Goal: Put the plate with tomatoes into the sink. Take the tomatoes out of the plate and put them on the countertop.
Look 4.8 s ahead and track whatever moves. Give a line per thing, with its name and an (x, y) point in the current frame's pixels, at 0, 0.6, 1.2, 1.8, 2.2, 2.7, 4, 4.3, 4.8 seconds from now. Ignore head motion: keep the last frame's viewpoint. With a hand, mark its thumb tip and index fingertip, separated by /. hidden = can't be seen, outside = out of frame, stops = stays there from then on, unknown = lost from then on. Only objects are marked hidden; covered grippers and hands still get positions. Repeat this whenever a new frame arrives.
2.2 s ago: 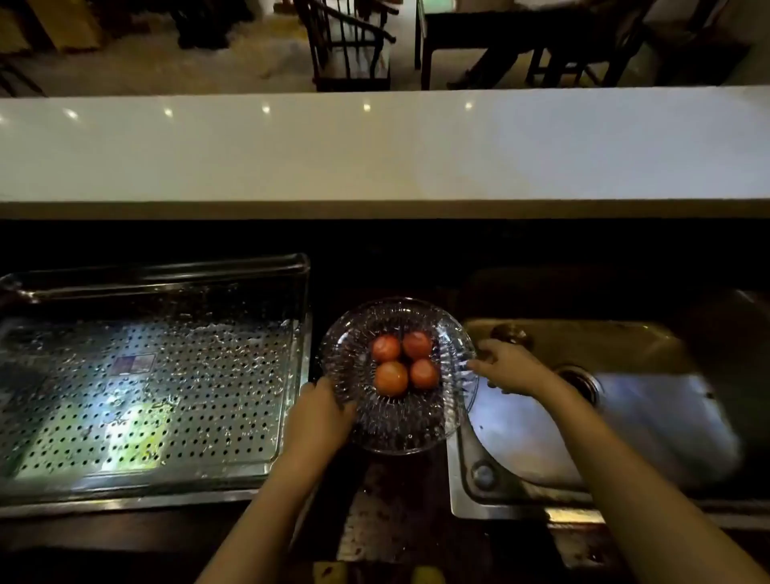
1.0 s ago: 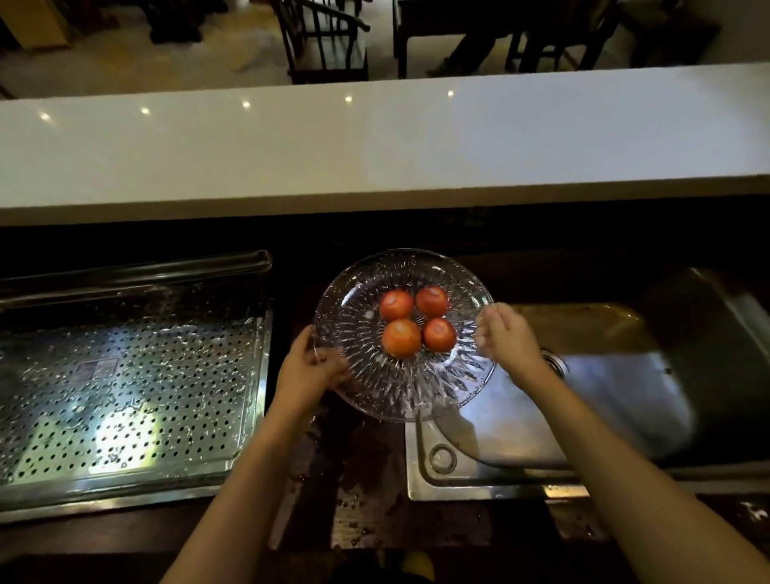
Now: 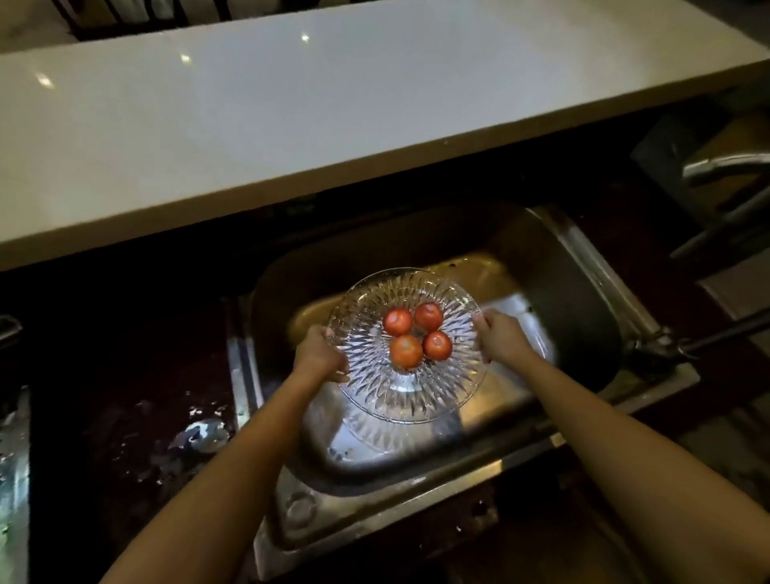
clear patterned glass plate: (408, 346) (432, 356) stops
large orange-red tomato: (405, 352) (431, 363) (438, 361) (439, 360) (442, 299) (399, 95) (373, 111) stops
red tomato: (437, 346) (455, 358) (459, 356) (461, 353) (476, 286) (481, 69) (438, 100) stops
red tomato: (397, 321) (425, 339) stops
red tomato: (428, 317) (447, 334) stops
left hand: (342, 367)/(333, 336) (384, 370)/(370, 359) (450, 374)/(428, 351) (448, 369)/(429, 347) (453, 313)/(432, 280) (426, 105)/(382, 56) (393, 158)/(373, 137) (419, 310)/(406, 288) (435, 359)/(418, 325)
right hand: (475, 313)/(473, 328) (483, 327)/(489, 338) (461, 364)/(471, 342) (462, 365)/(466, 347) (473, 304)/(479, 278) (469, 87)/(488, 48) (454, 137)/(467, 93) (461, 292)/(462, 271) (449, 352)/(456, 330)

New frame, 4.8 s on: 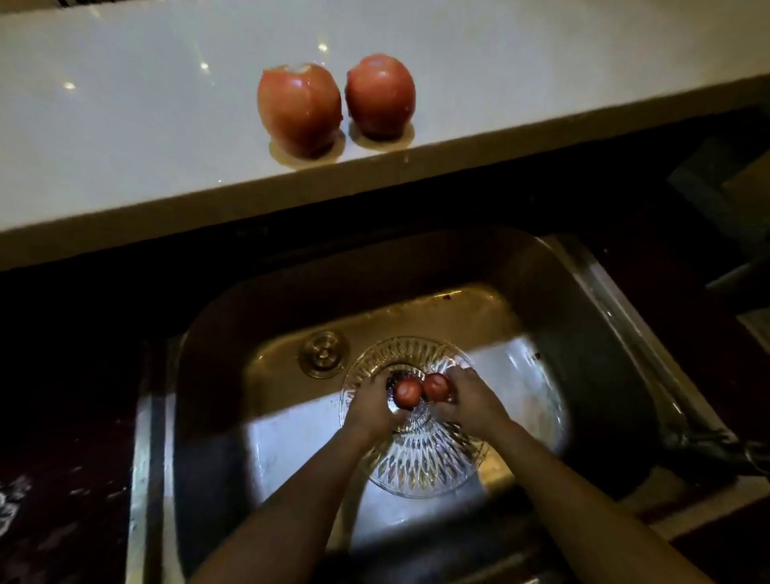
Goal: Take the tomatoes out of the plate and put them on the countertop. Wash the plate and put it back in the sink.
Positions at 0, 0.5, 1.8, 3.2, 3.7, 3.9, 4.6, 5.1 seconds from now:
clear patterned glass plate: (416, 417) (416, 417) (416, 417) (416, 417) (416, 417) (416, 417) (417, 414) (456, 366)
red tomato: (408, 391) (410, 379) (451, 63) (445, 70) stops
red tomato: (436, 387) (441, 373) (513, 47) (507, 56) stops
left hand: (413, 422)/(397, 374) (419, 394)/(407, 361) (475, 67)/(427, 82) (495, 222)/(473, 186) (390, 422)/(388, 378) (377, 444)/(378, 406) (357, 410)/(339, 400) (368, 338)/(364, 326)
right hand: (432, 412)/(443, 382) (440, 390)/(443, 361) (497, 67)/(512, 29) (536, 229)/(533, 182) (492, 413)/(498, 368) (483, 428)/(493, 393) (484, 424)/(495, 429) (542, 368)/(558, 380)

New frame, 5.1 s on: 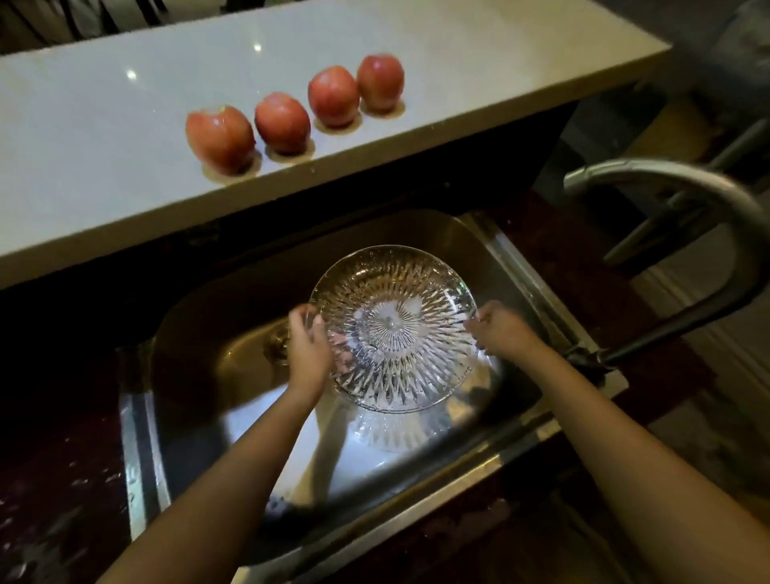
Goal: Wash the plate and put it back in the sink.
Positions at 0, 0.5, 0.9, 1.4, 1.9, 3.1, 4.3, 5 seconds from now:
clear patterned glass plate: (393, 329) (453, 284) (466, 277) (483, 272) (473, 270) (452, 296) (477, 298) (440, 283)
metal faucet handle: (577, 350) (570, 323) (570, 342) (572, 342) (570, 336) hidden hidden hidden
left hand: (317, 316)/(314, 307) (356, 270)/(359, 260) (368, 271)/(368, 260) (383, 266)/(384, 256) (371, 266)/(375, 256) (551, 313)/(556, 267) (536, 259)/(540, 214) (364, 251)/(385, 246)
right hand: (463, 320)/(475, 328) (578, 319)/(571, 320) (568, 335)/(553, 337) (575, 331)/(559, 325) (572, 326)/(553, 329) (574, 279)/(548, 281) (609, 294)/(573, 286) (477, 273)/(503, 227)

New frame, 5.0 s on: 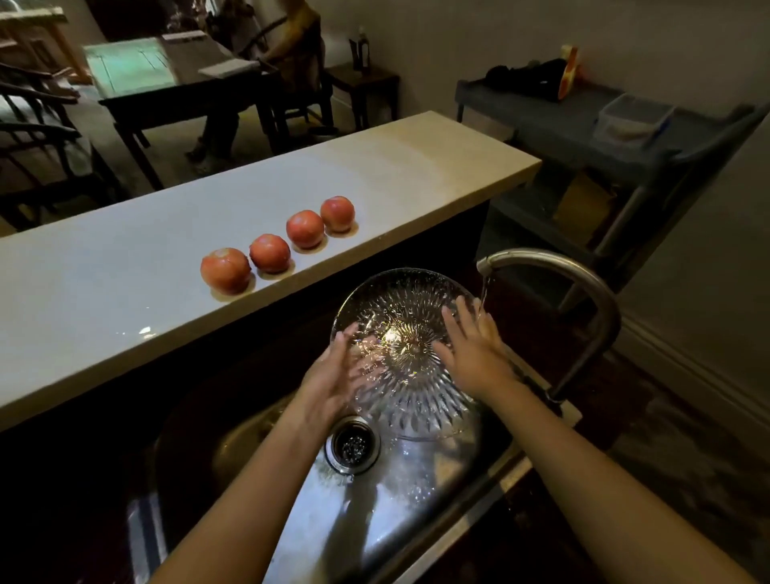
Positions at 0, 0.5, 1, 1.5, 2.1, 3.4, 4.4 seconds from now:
clear patterned glass plate: (407, 352) (392, 331) (389, 342) (402, 348) (424, 343) (427, 344) (439, 343)
left hand: (341, 334)/(358, 328) (318, 334)/(334, 323) (321, 355)/(336, 345) (357, 367)/(348, 366) (409, 310)/(397, 285) unknown
right hand: (435, 339)/(448, 300) (412, 336)/(425, 295) (444, 346)/(447, 308) (463, 305)/(455, 293) (500, 304)/(487, 292) (454, 296)/(461, 282) (496, 293)/(496, 314)

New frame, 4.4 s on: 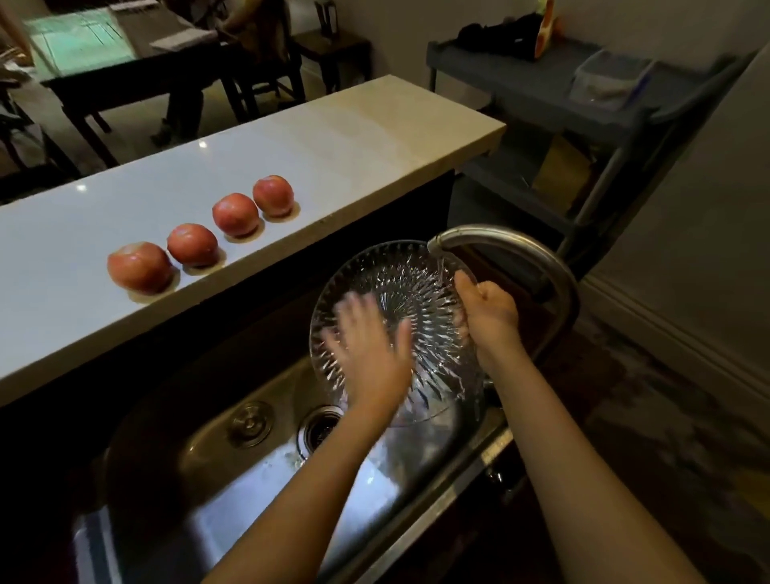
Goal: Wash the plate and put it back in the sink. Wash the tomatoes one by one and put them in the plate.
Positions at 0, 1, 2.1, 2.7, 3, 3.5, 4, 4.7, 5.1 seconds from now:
clear patterned glass plate: (397, 332) (382, 371) (334, 380) (302, 443) (310, 453) (316, 453) stops
red tomato: (273, 195) (273, 195) (273, 195) (273, 195) (273, 195) (273, 195) (273, 195) (271, 193) (291, 199)
left hand: (400, 316)/(367, 287) (317, 367)/(337, 360) (295, 365)/(299, 331) (243, 455)/(247, 441) (266, 480)/(272, 476) (280, 495)/(261, 488) (234, 331)/(227, 320) (254, 211)/(232, 206) (252, 209)/(233, 200)
right hand: (456, 275)/(458, 298) (393, 425)/(407, 399) (490, 360)/(489, 358) (488, 364)/(488, 356) (488, 361)/(488, 351) (480, 364)/(479, 344) (304, 279)/(311, 264) (262, 204)/(268, 172) (276, 215)/(286, 177)

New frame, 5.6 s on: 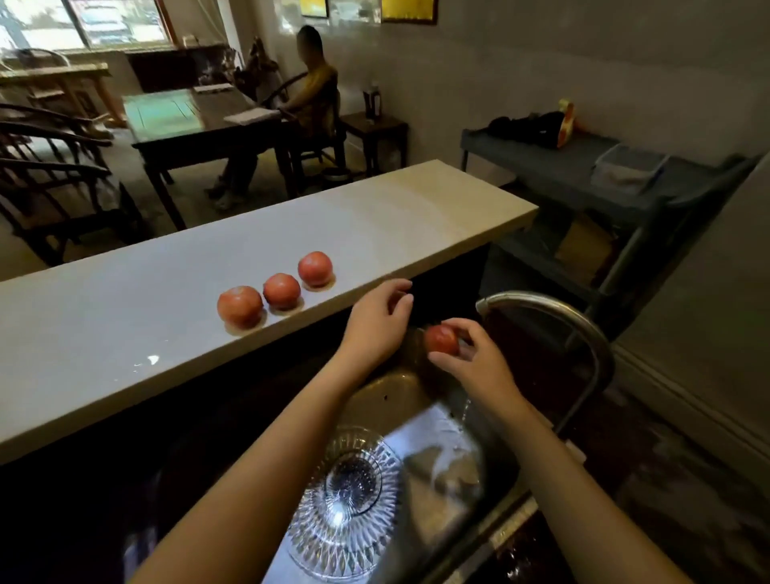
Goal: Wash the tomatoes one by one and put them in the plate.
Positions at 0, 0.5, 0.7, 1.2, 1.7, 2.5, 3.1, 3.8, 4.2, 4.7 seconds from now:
red tomato: (442, 341) (479, 362) (484, 359) (483, 340) (486, 344) (484, 348) (478, 349) (481, 355) (478, 343) (453, 370)
left hand: (409, 292)/(410, 279) (465, 348)/(475, 351) (476, 347)/(485, 348) (477, 321)/(493, 328) (483, 324)/(498, 329) (480, 330)/(493, 330) (471, 330)/(493, 331) (493, 368)/(481, 326) (490, 354)/(484, 320) (450, 390)/(459, 357)
right hand: (428, 359)/(439, 324) (468, 380)/(478, 346) (471, 374)/(481, 340) (481, 340)/(482, 318) (487, 316)/(473, 326) (480, 322)/(465, 334) (480, 327)/(464, 324) (483, 328)/(474, 343) (480, 319)/(462, 334) (437, 376)/(444, 369)

